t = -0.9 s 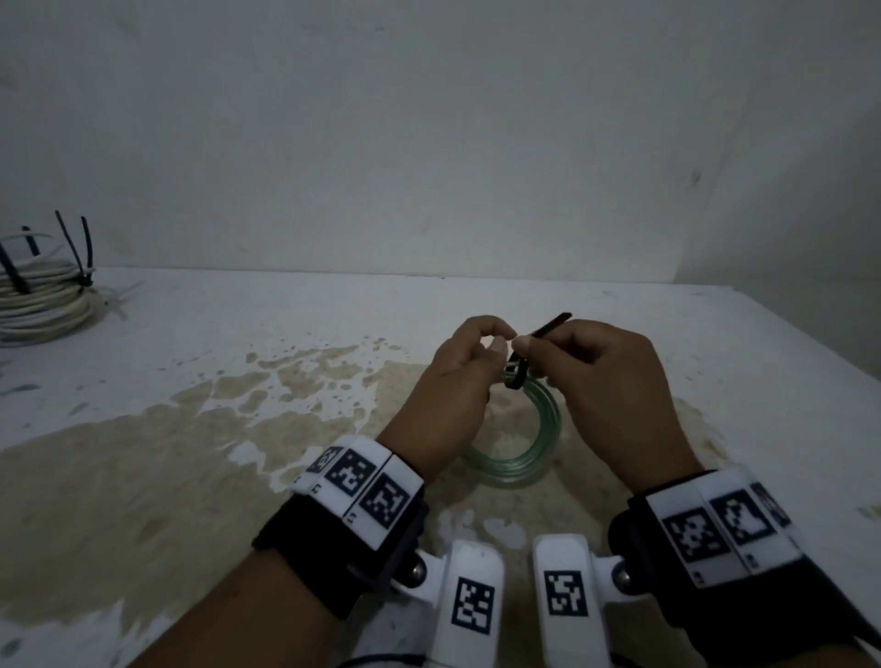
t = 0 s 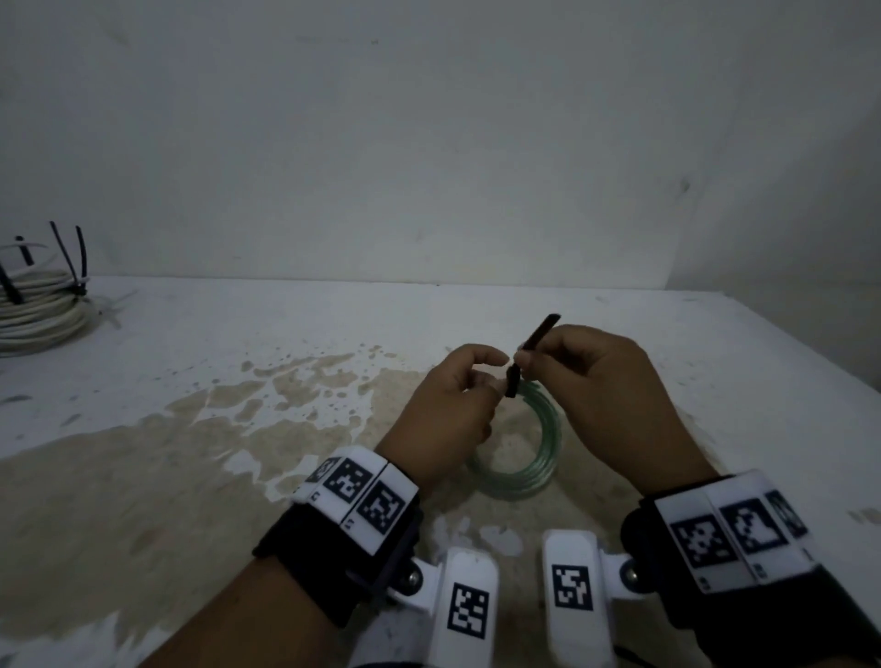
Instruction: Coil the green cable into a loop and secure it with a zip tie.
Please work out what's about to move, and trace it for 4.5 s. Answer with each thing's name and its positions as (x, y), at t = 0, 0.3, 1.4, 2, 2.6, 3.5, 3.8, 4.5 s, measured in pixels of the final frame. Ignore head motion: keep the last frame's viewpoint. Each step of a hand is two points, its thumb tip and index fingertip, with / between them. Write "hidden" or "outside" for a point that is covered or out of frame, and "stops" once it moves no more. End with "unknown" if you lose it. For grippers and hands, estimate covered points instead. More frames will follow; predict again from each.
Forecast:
green cable coil with black zip tie: (515, 439) (515, 443) (518, 449) (500, 407) (48, 361) outside outside outside
left hand: (492, 380)/(511, 374) (506, 376)/(515, 371) (510, 387)/(514, 389) (460, 405)/(475, 404) outside/(9, 382) outside outside outside
right hand: (519, 354)/(517, 368) (516, 357)/(510, 370) (512, 366)/(503, 372) (534, 351)/(525, 354) (73, 338)/(95, 359) outside outside outside

